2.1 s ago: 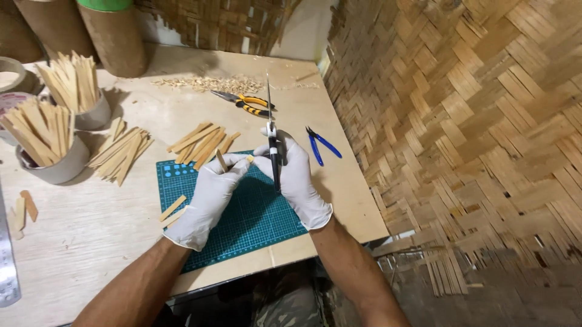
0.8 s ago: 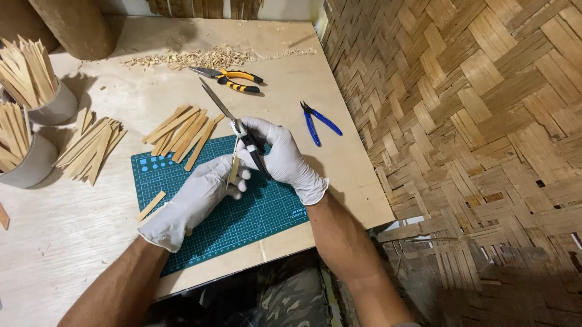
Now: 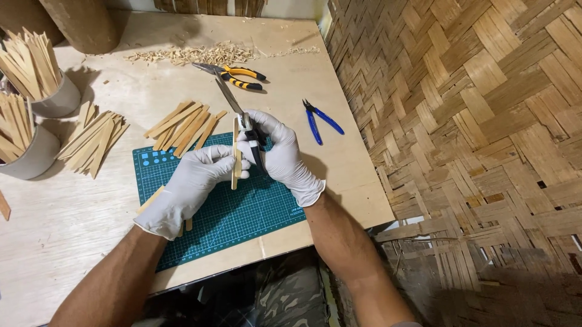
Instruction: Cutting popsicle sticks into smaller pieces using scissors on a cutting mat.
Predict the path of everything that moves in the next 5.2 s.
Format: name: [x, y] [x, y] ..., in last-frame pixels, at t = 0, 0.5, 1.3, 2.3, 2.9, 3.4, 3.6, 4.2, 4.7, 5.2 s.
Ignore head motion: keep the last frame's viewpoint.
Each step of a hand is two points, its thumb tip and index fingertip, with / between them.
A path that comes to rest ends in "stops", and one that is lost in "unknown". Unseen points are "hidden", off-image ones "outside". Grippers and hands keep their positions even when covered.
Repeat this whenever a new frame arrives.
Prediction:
black and white scissors: [246, 125] [243, 125] [236, 127] [237, 127] [252, 116] [244, 115] [242, 116] [248, 116] [235, 127] [234, 130]
popsicle stick: [235, 153] [232, 149] [227, 145] [229, 144] [220, 133] [230, 147] [232, 147] [236, 142] [229, 145] [229, 144]
short popsicle stick piece: [237, 166] [232, 160] hidden hidden [225, 148] [234, 160] [235, 161] [237, 159] hidden hidden
left hand: [242, 158]/[247, 157] [241, 154]/[240, 149] [233, 155]/[232, 147] [238, 159]/[232, 155] [235, 158]/[227, 154] [247, 169]/[240, 163] [248, 171]/[241, 165] [243, 164]/[236, 157] [229, 159]/[228, 153] [226, 158]/[228, 150]
right hand: [238, 141]/[242, 113] [229, 147]/[239, 116] [228, 152]/[232, 125] [226, 155]/[230, 130] [231, 146]/[239, 116] [235, 151]/[237, 128] [234, 153]/[235, 130] [235, 145]/[241, 121] [227, 153]/[230, 127] [229, 154]/[230, 126]

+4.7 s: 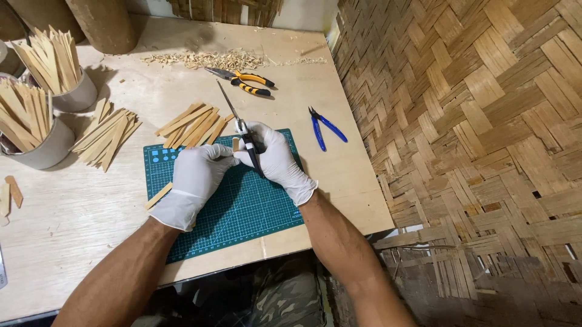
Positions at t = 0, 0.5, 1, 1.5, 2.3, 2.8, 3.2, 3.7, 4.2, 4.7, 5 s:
black and white scissors: [243, 129] [241, 133] [240, 131] [261, 113] [227, 145] [219, 147] [219, 147] [217, 162] [245, 184] [244, 184] [253, 182]
popsicle stick: [236, 146] [236, 146] [236, 145] [247, 131] [207, 108] [221, 119] [222, 121] [237, 140] [256, 162] [259, 167] [261, 170]
short popsicle stick piece: hidden hidden hidden [239, 143] [200, 121] [213, 129] [214, 132] [231, 151] [248, 169] [251, 174] [252, 176]
left hand: [235, 161]/[234, 155] [232, 159]/[234, 152] [233, 159]/[234, 151] [243, 150]/[243, 150] [198, 127]/[207, 134] [214, 132]/[221, 136] [214, 134]/[223, 141] [231, 154]/[234, 164] [249, 176]/[251, 184] [251, 186]/[253, 190] [251, 188]/[253, 192]
right hand: [234, 154]/[238, 129] [236, 155]/[238, 128] [234, 152]/[236, 126] [242, 142]/[248, 120] [242, 168]/[239, 149] [235, 173]/[234, 152] [236, 172]/[233, 154] [243, 183]/[242, 182] [259, 207]/[265, 206] [260, 211]/[267, 212] [256, 206]/[261, 209]

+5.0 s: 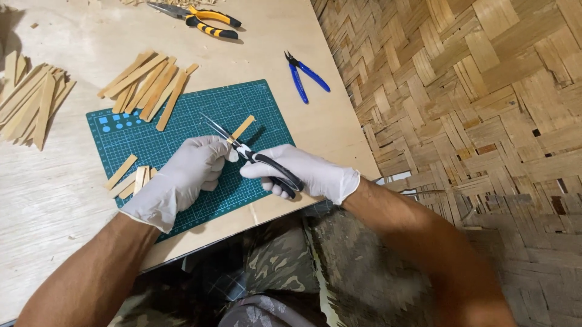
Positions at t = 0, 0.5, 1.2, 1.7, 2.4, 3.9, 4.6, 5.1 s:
black and white scissors: [246, 152] [245, 151] [246, 152] [255, 128] [235, 119] stops
popsicle stick: [239, 132] [240, 134] [240, 135] [207, 111] [94, 53] [178, 91] [195, 111] [195, 107]
short popsicle stick piece: [230, 140] [231, 142] [218, 126] [205, 112] [93, 55] [175, 92] [194, 111] [194, 108]
short popsicle stick offcut: hidden hidden hidden [145, 69] [145, 69] [180, 90] [197, 111] [197, 106]
left hand: [231, 153]/[234, 158] [230, 155]/[235, 158] [229, 157]/[234, 160] [210, 118]/[220, 128] [108, 59]/[105, 53] [197, 103]/[175, 78] [201, 122]/[194, 112] [201, 120]/[195, 110]
right hand: [241, 174]/[246, 176] [244, 175]/[248, 175] [244, 178]/[247, 177] [247, 153]/[260, 141] [161, 79]/[157, 74] [189, 105]/[183, 95] [203, 114]/[192, 103] [200, 108]/[190, 95]

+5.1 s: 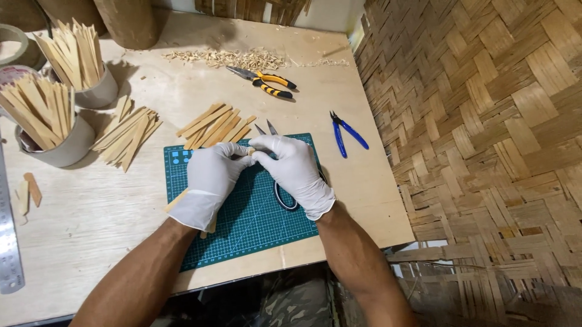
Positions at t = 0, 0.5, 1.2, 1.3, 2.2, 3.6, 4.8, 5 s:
left hand: [251, 162]/[248, 152] [250, 158]/[245, 155] [249, 164]/[251, 154] [249, 164]/[252, 153] [249, 164]/[248, 158] [266, 167]/[254, 161] [267, 159]/[258, 147] [266, 169]/[259, 142]

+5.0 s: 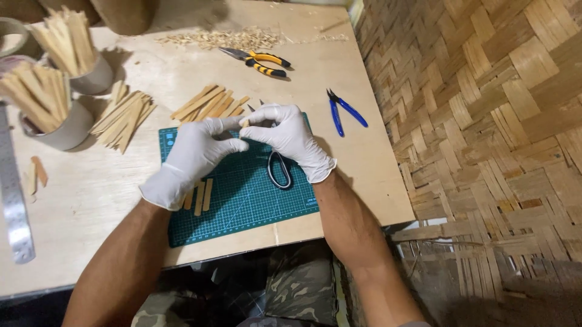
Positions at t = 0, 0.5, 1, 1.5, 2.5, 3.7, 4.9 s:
popsicle stick: [246, 124] [226, 151] [220, 174] [204, 179] [197, 184] [193, 186] [216, 158]
short popsicle stick piece: [245, 124] [225, 152] [215, 165] [204, 180] [195, 186] [190, 187] [215, 158]
short popsicle stick offcut: [246, 124] [227, 151] [230, 188] [224, 183] [213, 175] hidden [241, 179]
left hand: [255, 148]/[248, 121] [182, 185]/[172, 167] [194, 183]/[184, 167] [216, 197]/[204, 185] [210, 195]/[204, 189] [203, 197]/[199, 191] [211, 202]/[206, 191]
right hand: [240, 135]/[243, 122] [230, 159]/[226, 151] [221, 182]/[214, 166] [203, 196]/[195, 163] [206, 175]/[204, 153] [205, 208]/[181, 171] [219, 181]/[211, 140]

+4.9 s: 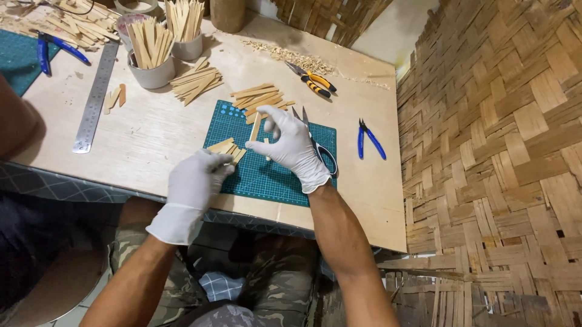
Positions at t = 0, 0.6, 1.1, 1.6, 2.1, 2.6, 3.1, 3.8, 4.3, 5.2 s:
popsicle stick: [256, 127] [261, 124] [240, 140] [233, 148] [231, 150] [231, 148] [233, 146] [265, 145] [253, 145] [260, 152]
short popsicle stick piece: [255, 127] [260, 124] [239, 140] [231, 148] [230, 150] [230, 148] [231, 146] [218, 134] [219, 136] [229, 139]
short popsicle stick piece: hidden hidden [222, 128] [230, 145] [228, 150] [228, 148] [230, 146] [216, 133] [217, 136] [229, 138]
left hand: [234, 168]/[233, 158] [236, 168]/[241, 148] [230, 139]/[223, 125] [238, 143]/[233, 128] [237, 152]/[237, 144] [244, 145]/[239, 142] [243, 143]/[241, 137] [223, 139]/[224, 130] [225, 142]/[226, 132] [235, 142]/[230, 132]
right hand: [250, 147]/[258, 112] [257, 142]/[264, 109] [233, 159]/[237, 121] [229, 165]/[227, 128] [226, 169]/[227, 129] [224, 167]/[226, 126] [228, 164]/[230, 124] [261, 159]/[263, 134] [250, 139]/[251, 127] [257, 139]/[253, 133]

